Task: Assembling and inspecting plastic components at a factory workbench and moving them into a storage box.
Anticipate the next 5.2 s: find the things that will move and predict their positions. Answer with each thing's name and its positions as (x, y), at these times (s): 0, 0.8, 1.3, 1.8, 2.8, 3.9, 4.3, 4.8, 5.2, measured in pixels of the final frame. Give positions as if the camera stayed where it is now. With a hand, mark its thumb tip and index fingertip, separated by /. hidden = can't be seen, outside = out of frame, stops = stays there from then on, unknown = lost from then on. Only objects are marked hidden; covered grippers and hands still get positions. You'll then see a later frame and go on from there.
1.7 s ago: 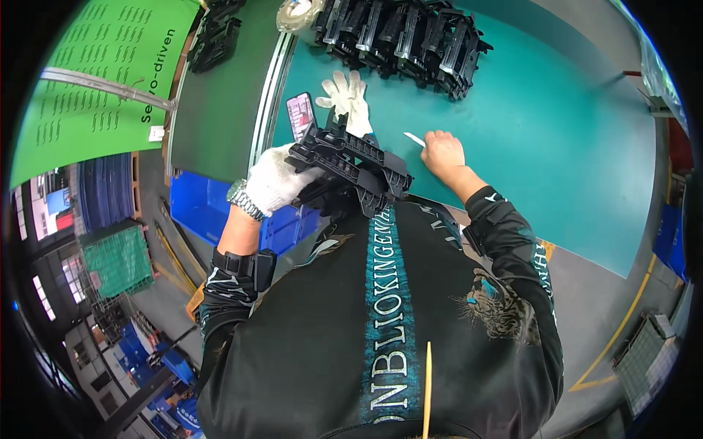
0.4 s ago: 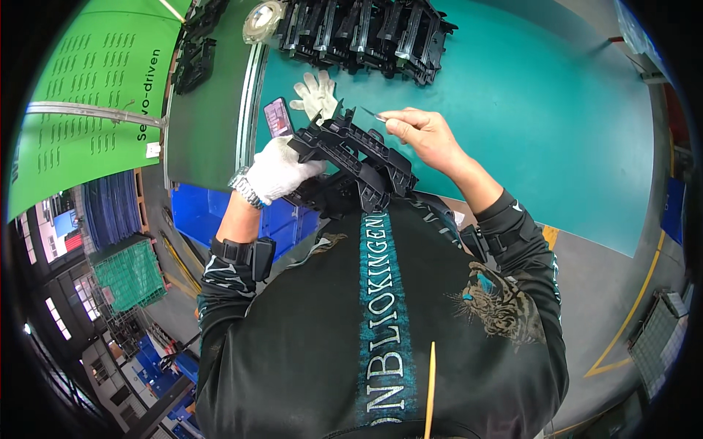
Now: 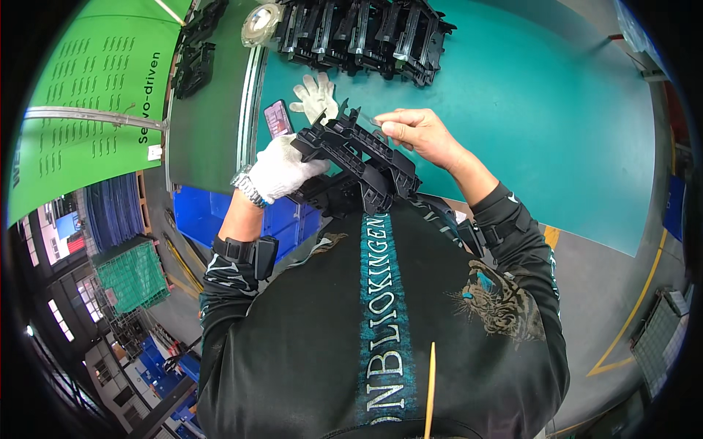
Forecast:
small knife: (377, 123) (396, 108) (405, 124) (412, 138) stops
black plastic frame: (355, 162) (351, 160) (419, 101) (468, 52) (443, 46) (443, 46) (443, 46) (443, 46) (454, 49)
stack of black plastic frames: (401, 38) (401, 38) (401, 38) (401, 38) (401, 38) (401, 38) (401, 38) (401, 38) (419, 37)
left hand: (324, 166)/(325, 156) (320, 160)/(317, 153) (405, 83)/(400, 72) (482, 38)/(455, 25) (325, 239)/(322, 234) (404, 318)/(403, 319) (325, 188)/(319, 180) (347, 21)/(340, 19) (379, 15)/(356, 6)
right hand: (383, 122)/(374, 117) (403, 119)/(400, 112) (454, 124)/(454, 109) (487, 57)/(498, 54) (485, 82)/(484, 79) (467, 117)/(466, 111) (480, 106)/(480, 101) (458, 60)/(471, 53) (448, 60)/(468, 52)

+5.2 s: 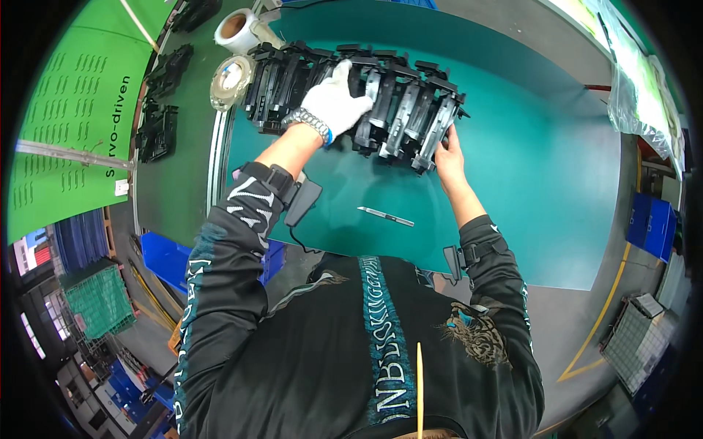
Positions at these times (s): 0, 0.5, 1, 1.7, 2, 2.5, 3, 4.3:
black plastic frame: (436, 123) (439, 122) (435, 122) (432, 121) (431, 120) (434, 117) (465, 137) outside
stack of black plastic frames: (404, 112) (406, 110) (396, 111) (390, 110) (389, 109) (397, 110) (429, 128) outside
left hand: (370, 98)/(344, 76) (374, 96)/(340, 67) (323, 74)/(308, 64) (310, 78)/(293, 70) (331, 98)/(316, 86) (370, 94)/(363, 87) (409, 119)/(410, 108) outside
right hand: (429, 136)/(448, 123) (426, 132)/(447, 122) (432, 136)/(448, 122) (431, 139)/(446, 122) (430, 136)/(452, 120) (425, 128)/(457, 111) (451, 146)/(477, 119) (372, 438)/outside

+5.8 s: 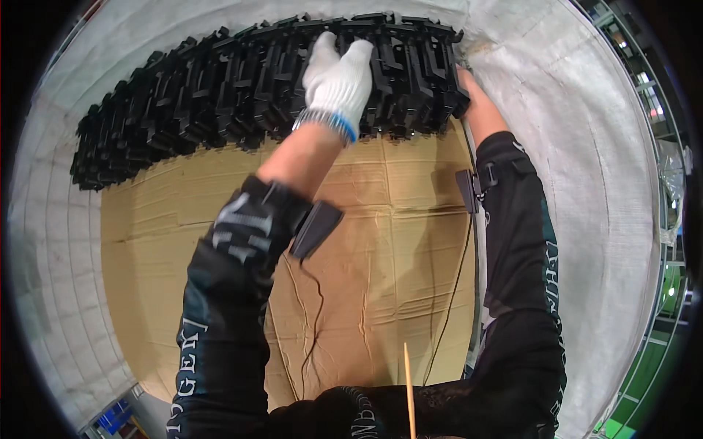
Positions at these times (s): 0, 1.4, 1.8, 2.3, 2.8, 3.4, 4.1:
left hand: (358, 46)/(330, 44) (333, 354)/(332, 339) (291, 402)/(288, 388) (302, 411)/(299, 394) (283, 431)/(288, 421) outside (338, 432)/(338, 426)
right hand: (437, 60)/(430, 58) (376, 249)/(376, 239) (385, 120)/(399, 106) (347, 311)/(351, 294) (375, 432)/(374, 430) outside outside

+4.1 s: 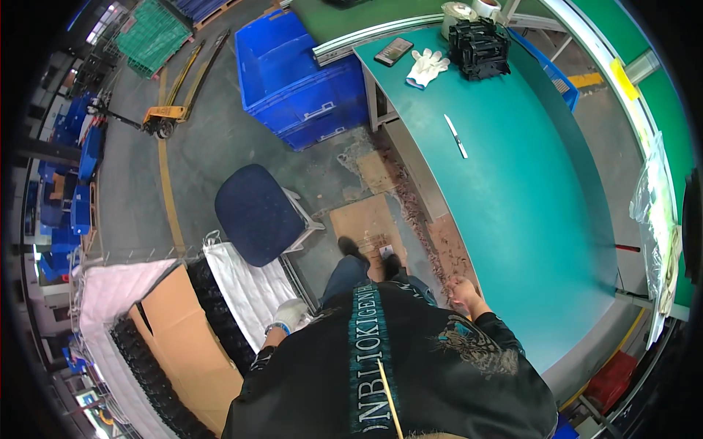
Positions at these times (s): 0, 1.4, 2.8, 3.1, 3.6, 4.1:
black plastic frame: hidden hidden outside outside outside (335, 8)
left hand: (308, 311)/(309, 308) (264, 157)/(267, 157) (282, 74)/(282, 79) (286, 50)/(287, 53) outside outside
right hand: (447, 286)/(445, 283) (377, 73)/(382, 71) (370, 69)/(376, 69) (370, 80)/(375, 79) (378, 112)/(383, 114) (351, 191)/(350, 198)

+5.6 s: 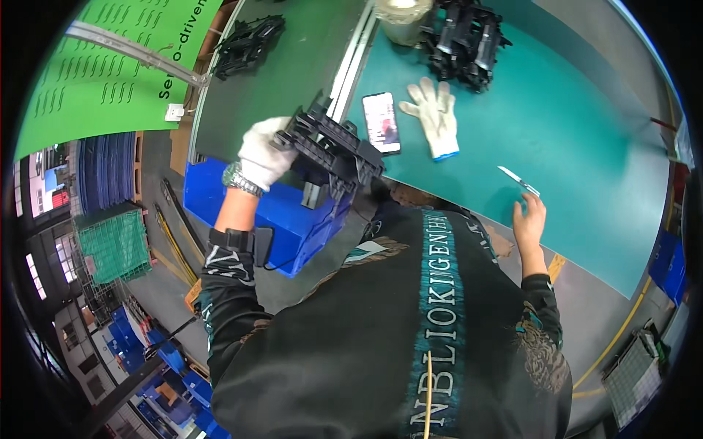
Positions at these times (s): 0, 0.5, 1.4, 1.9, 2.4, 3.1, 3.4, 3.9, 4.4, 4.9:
small knife: (520, 182) (518, 175) (540, 153) (548, 160) (545, 170) (530, 160) (531, 166) (560, 178) (566, 176) (566, 176)
black plastic frame: (332, 151) (466, 191) (518, 194) (528, 186) (534, 176) (533, 184) (541, 185) (536, 178) (538, 171) (559, 85)
left hand: (293, 137)/(295, 122) (408, 166)/(414, 154) (480, 173)/(469, 161) (500, 166)/(478, 151) (498, 165)/(473, 157) (491, 172)/(488, 158) (502, 170)/(485, 160) (489, 165)/(481, 149) (521, 155)/(498, 148) (550, 76)/(542, 84)
right hand: (519, 205)/(526, 193) (520, 192)/(522, 185) (522, 165)/(513, 149) (542, 162)/(535, 150) (537, 175)/(533, 166) (527, 169)/(520, 159) (525, 172)/(515, 161) (552, 190)/(553, 184) (517, 184)/(511, 183) (532, 81)/(523, 79)

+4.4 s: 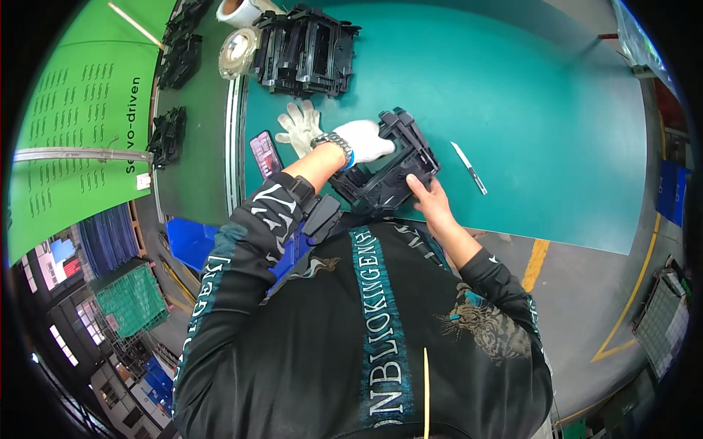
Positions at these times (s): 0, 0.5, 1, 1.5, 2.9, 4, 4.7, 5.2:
black plastic frame: (390, 165) (396, 47) (364, 34) (354, 30) (203, 67) stops
black plastic frame: (167, 136) (167, 136) (167, 136) (167, 136) (167, 136) (164, 139) (174, 145) (189, 159)
left hand: (392, 147)/(372, 148) (395, 45)/(396, 58) (337, 35)/(325, 39) (335, 38)/(326, 37) (187, 162)/(194, 162) (158, 144)/(167, 146) (176, 146)/(179, 150) (195, 152)/(182, 153)
right hand: (408, 176)/(416, 172) (402, 56)/(402, 56) (364, 43)/(395, 40) (370, 38)/(399, 41) (114, 212)/(117, 210) (81, 251)/(86, 258) (76, 260)/(82, 268) (75, 270)/(85, 277)

